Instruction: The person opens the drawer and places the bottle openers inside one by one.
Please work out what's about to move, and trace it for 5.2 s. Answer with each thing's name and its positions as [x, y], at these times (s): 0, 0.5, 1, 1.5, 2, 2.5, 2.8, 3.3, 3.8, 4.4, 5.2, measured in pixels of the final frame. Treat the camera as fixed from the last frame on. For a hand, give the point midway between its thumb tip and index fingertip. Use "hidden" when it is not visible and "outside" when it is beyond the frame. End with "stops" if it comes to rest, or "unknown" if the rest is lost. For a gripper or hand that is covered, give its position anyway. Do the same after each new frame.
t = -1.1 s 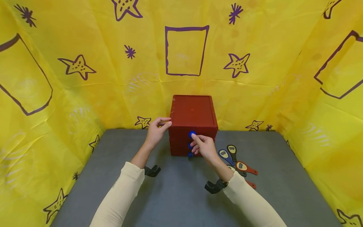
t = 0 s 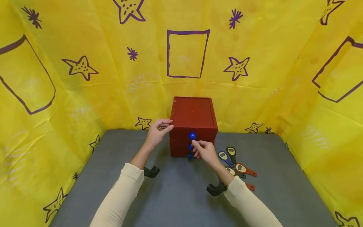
red middle drawer with blue knob: [190, 144] [192, 145] [192, 150] [192, 158] [192, 163] stops
right hand: [190, 145] [189, 151] [188, 156] [188, 173] [188, 184] [188, 187] [189, 187] [195, 197] [232, 177] [248, 176] [251, 179]

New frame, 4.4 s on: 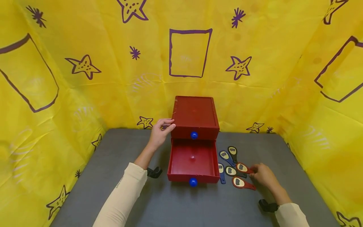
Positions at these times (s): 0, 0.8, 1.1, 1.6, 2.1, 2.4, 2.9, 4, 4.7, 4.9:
red bottle opener: [245, 169] [246, 170] [249, 164] [241, 149] [221, 147] [205, 147] [190, 149] [182, 168] stops
right hand: [250, 175] [252, 178] [254, 173] [245, 158] [225, 155] [210, 155] [195, 157] [184, 171] [203, 153] [215, 147]

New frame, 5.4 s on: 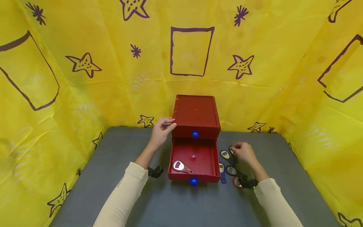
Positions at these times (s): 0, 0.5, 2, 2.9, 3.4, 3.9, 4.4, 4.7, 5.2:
black bottle opener: [233, 152] [234, 152] [235, 147] [239, 131] [234, 127] [213, 132] [198, 152] [197, 159] [197, 164]
right hand: [231, 150] [234, 159] [238, 156] [241, 140] [236, 137] [218, 143] [204, 159] [204, 165] [203, 167]

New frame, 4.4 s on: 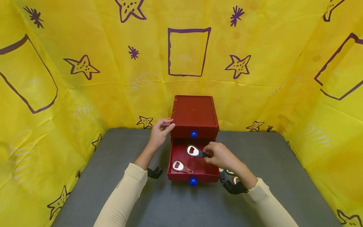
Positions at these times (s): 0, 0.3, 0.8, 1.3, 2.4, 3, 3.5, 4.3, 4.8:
black bottle opener: [196, 152] [196, 159] [196, 163] stops
red bottle opener: [237, 180] [237, 180] [237, 180] [237, 180] [240, 182] [241, 182] [239, 177] [227, 154] [211, 148]
right hand: [203, 159] [203, 165] [202, 166] [211, 155] [245, 184] [250, 189] [247, 187] [233, 161] [217, 156]

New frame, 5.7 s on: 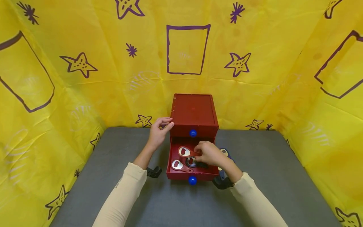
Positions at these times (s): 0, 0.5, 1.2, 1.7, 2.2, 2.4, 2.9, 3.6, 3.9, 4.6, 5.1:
red middle drawer with blue knob: [193, 161] [193, 161] [193, 161] [193, 161] [193, 161] [193, 161] [193, 161] [193, 161] [193, 160] [192, 155] [193, 149]
right hand: [193, 158] [191, 158] [189, 157] [194, 163] [197, 181] [196, 190] [193, 186] [189, 185] [189, 182] [187, 172] [189, 158]

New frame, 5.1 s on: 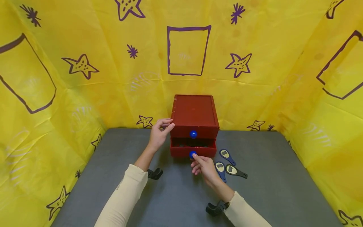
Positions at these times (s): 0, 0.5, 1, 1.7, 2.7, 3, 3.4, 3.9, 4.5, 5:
red bottom drawer with blue knob: hidden [191, 152] [191, 152] [191, 152] [192, 153] [192, 158] [193, 164] [193, 168] stops
right hand: [189, 159] [190, 149] [190, 149] [192, 157] [189, 160] [190, 167] [191, 180] [190, 191] [196, 200] [223, 179]

